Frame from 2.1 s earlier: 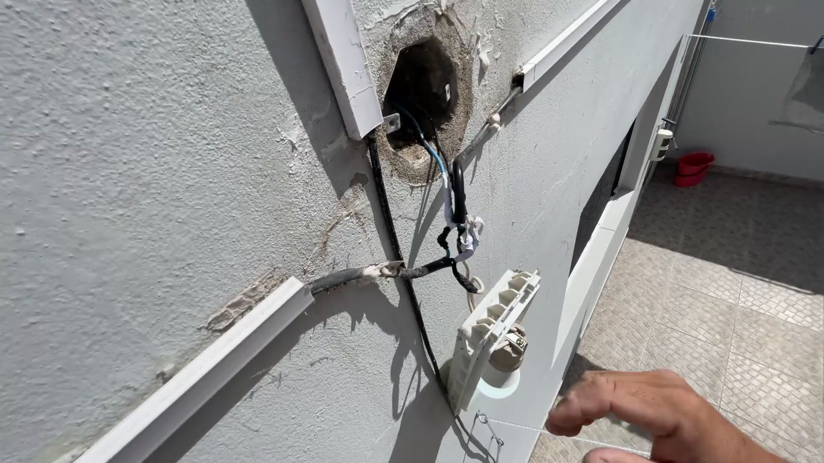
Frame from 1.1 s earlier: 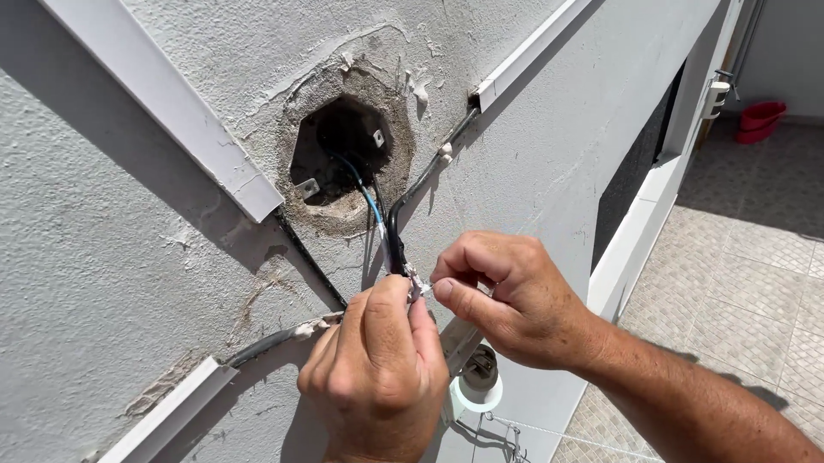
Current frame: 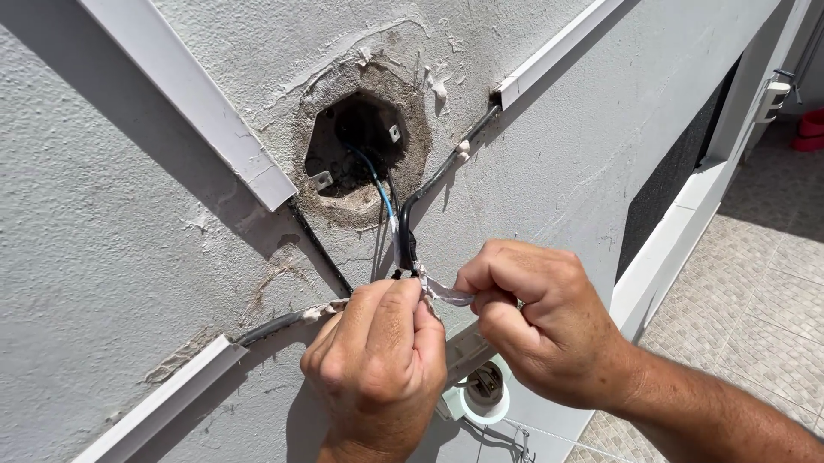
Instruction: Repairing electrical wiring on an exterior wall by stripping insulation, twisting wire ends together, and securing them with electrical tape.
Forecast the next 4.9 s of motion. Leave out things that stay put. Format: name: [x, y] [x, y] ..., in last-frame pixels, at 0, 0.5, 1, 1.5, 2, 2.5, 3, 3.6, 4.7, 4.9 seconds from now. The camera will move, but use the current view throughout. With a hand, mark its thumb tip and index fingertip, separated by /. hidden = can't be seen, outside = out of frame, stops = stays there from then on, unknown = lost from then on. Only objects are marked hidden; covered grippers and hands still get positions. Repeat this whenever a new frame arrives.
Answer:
bundle of spliced electrical wires: [406, 264] [410, 267] [407, 265] [411, 267] [407, 263] [412, 264] [418, 260] [422, 252] [397, 258] [395, 254]
white electrical tape: [445, 293] [443, 283] [424, 277] [422, 286] [422, 282] [422, 279] [424, 268] [422, 271] [405, 288] [403, 282]
left hand: [403, 290]/[418, 286] [397, 289]/[416, 292] [391, 298]/[415, 293] [381, 299]/[417, 298] [405, 293]/[417, 291] [406, 293]/[416, 290] [391, 307]/[413, 300] [402, 290]/[403, 291] [379, 289]/[385, 314] [378, 287]/[384, 311]
right hand: [492, 295]/[470, 307] [489, 274]/[467, 280] [432, 269]/[429, 246] [441, 267]/[440, 278] [411, 271]/[436, 286] [430, 277]/[425, 282] [421, 278]/[447, 289] [428, 275]/[442, 287] [423, 288]/[429, 296] [424, 278]/[430, 286]

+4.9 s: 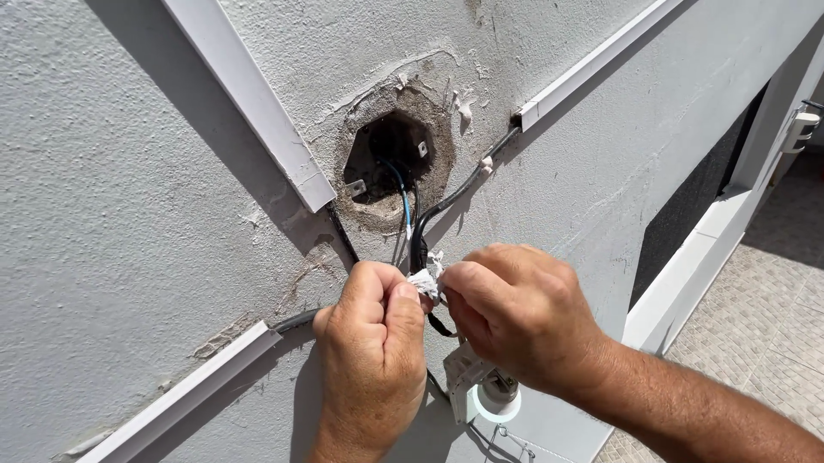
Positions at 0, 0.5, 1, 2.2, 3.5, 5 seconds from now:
white electrical tape: [426, 283] [420, 281] [445, 278] [439, 278] [437, 281] [423, 294]
left hand: [404, 285]/[408, 308] [409, 289]/[408, 311] [425, 294]/[432, 280] [423, 298]/[424, 283] [416, 283]/[406, 297] [407, 296]/[405, 310]
right hand: [446, 280]/[451, 287] [427, 281]/[436, 283] [450, 263]/[457, 278] [464, 261]/[465, 265] [443, 286]/[454, 293] [438, 303]/[438, 290]

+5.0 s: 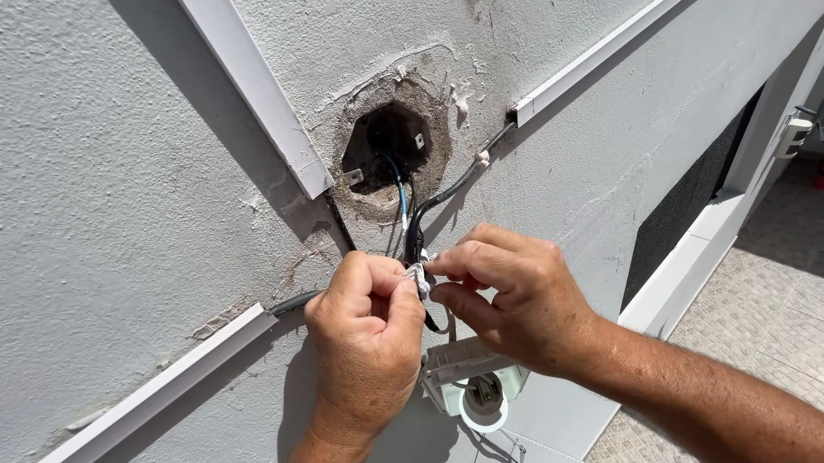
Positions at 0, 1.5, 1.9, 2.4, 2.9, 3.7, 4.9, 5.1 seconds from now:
white electrical tape: [418, 278] [442, 272] [447, 274] [440, 277] [441, 267] [435, 282] stops
left hand: [402, 279]/[400, 292] [431, 287]/[428, 295] [424, 282]/[426, 308] [428, 284]/[427, 307] [404, 253]/[392, 283] [389, 260]/[398, 271] [404, 278]/[404, 306] [392, 282]/[400, 305]
right hand: [432, 286]/[433, 274] [450, 280]/[461, 266] [454, 273]/[470, 267] [441, 266]/[459, 267] [447, 251]/[470, 268] [435, 268]/[457, 279] [434, 263]/[460, 274] [453, 240]/[488, 262]

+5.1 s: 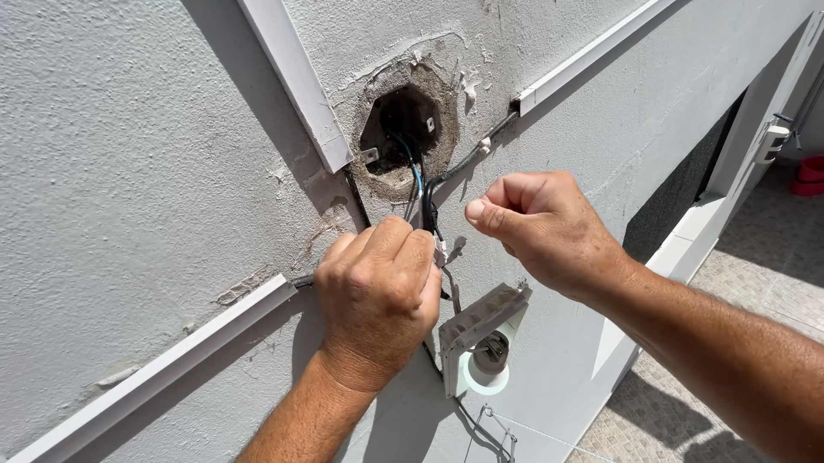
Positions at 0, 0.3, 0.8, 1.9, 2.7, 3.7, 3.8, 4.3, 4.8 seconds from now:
white electrical tape: [443, 250] [440, 258] [437, 254] [449, 256] [430, 257] [459, 248] [455, 252] [457, 258] [451, 263]
left hand: [406, 253]/[414, 273] [389, 248]/[415, 273] [415, 270]/[419, 293] [441, 260]/[435, 263] [386, 272]/[388, 276] [432, 270]/[434, 259] [438, 272]/[429, 288] [432, 247]/[428, 289] [430, 262]/[423, 296]
right hand: [461, 218]/[495, 237] [450, 269]/[460, 265] [448, 274]/[465, 281] [449, 278]/[454, 279] [463, 288]/[472, 261] [475, 258]/[474, 254] [474, 254]/[483, 261] [487, 266]/[468, 259] [482, 268]/[462, 271]

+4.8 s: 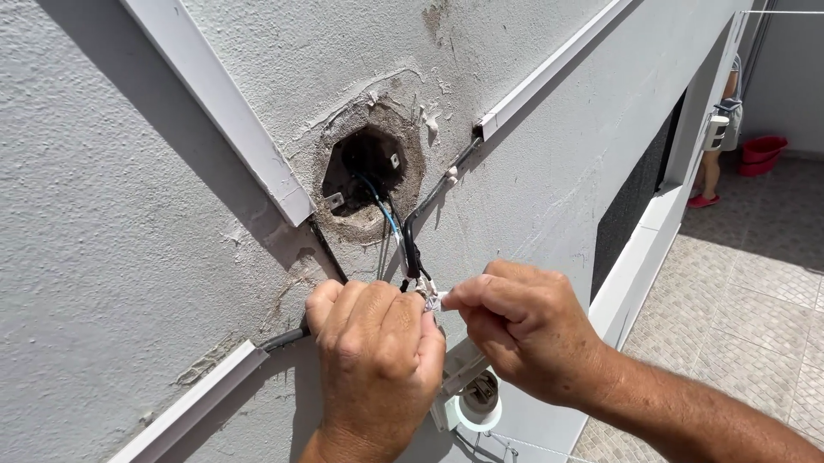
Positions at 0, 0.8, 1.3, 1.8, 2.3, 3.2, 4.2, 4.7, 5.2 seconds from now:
bundle of spliced electrical wires: [413, 268] [410, 267] [403, 268] [411, 266] [407, 262] [402, 265] [401, 267] [402, 274] [407, 286]
white electrical tape: [434, 300] [428, 301] [418, 290] [427, 293] [425, 301] hidden [413, 300] stops
left hand: [413, 302]/[409, 342] [418, 310]/[419, 328] [382, 311]/[413, 303] [402, 309]/[419, 293] [409, 318]/[403, 321] [385, 307]/[405, 326] [397, 317]/[388, 325] [385, 334]/[384, 347] [410, 362]/[417, 358]
right hand: [467, 301]/[446, 307] [430, 322]/[430, 319] [408, 313]/[435, 322] [423, 315]/[443, 316] [429, 319]/[443, 297] [446, 313]/[438, 319] [420, 319]/[435, 312] [417, 317]/[441, 310] [424, 316]/[443, 317]

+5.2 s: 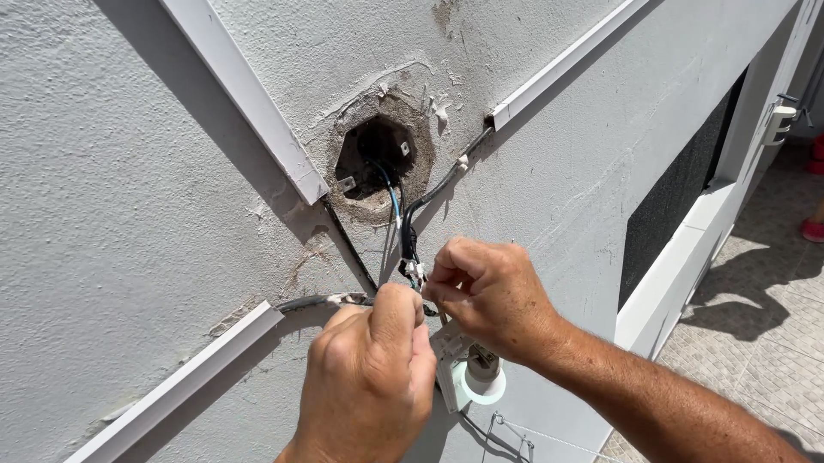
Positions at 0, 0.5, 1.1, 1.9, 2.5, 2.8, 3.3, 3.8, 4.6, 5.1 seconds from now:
white electrical tape: [420, 280] [444, 301] [446, 290] [425, 272] [437, 276] [432, 275] [426, 271] [431, 274] [424, 283] [425, 283]
left hand: [410, 326]/[415, 321] [480, 333]/[469, 354] [415, 283]/[418, 311] [414, 294]/[419, 293] [405, 279]/[421, 264] [408, 277]/[417, 261] [414, 279]/[416, 267] [415, 285]/[419, 261] [413, 297]/[423, 271] [411, 296]/[423, 267]
right hand: [429, 290]/[446, 290] [455, 295]/[462, 310] [455, 292]/[476, 308] [445, 258]/[452, 262] [449, 277]/[459, 278] [462, 274]/[442, 280] [440, 284]/[434, 274] [453, 283]/[448, 280] [451, 288]/[431, 286] [447, 328]/[427, 289]

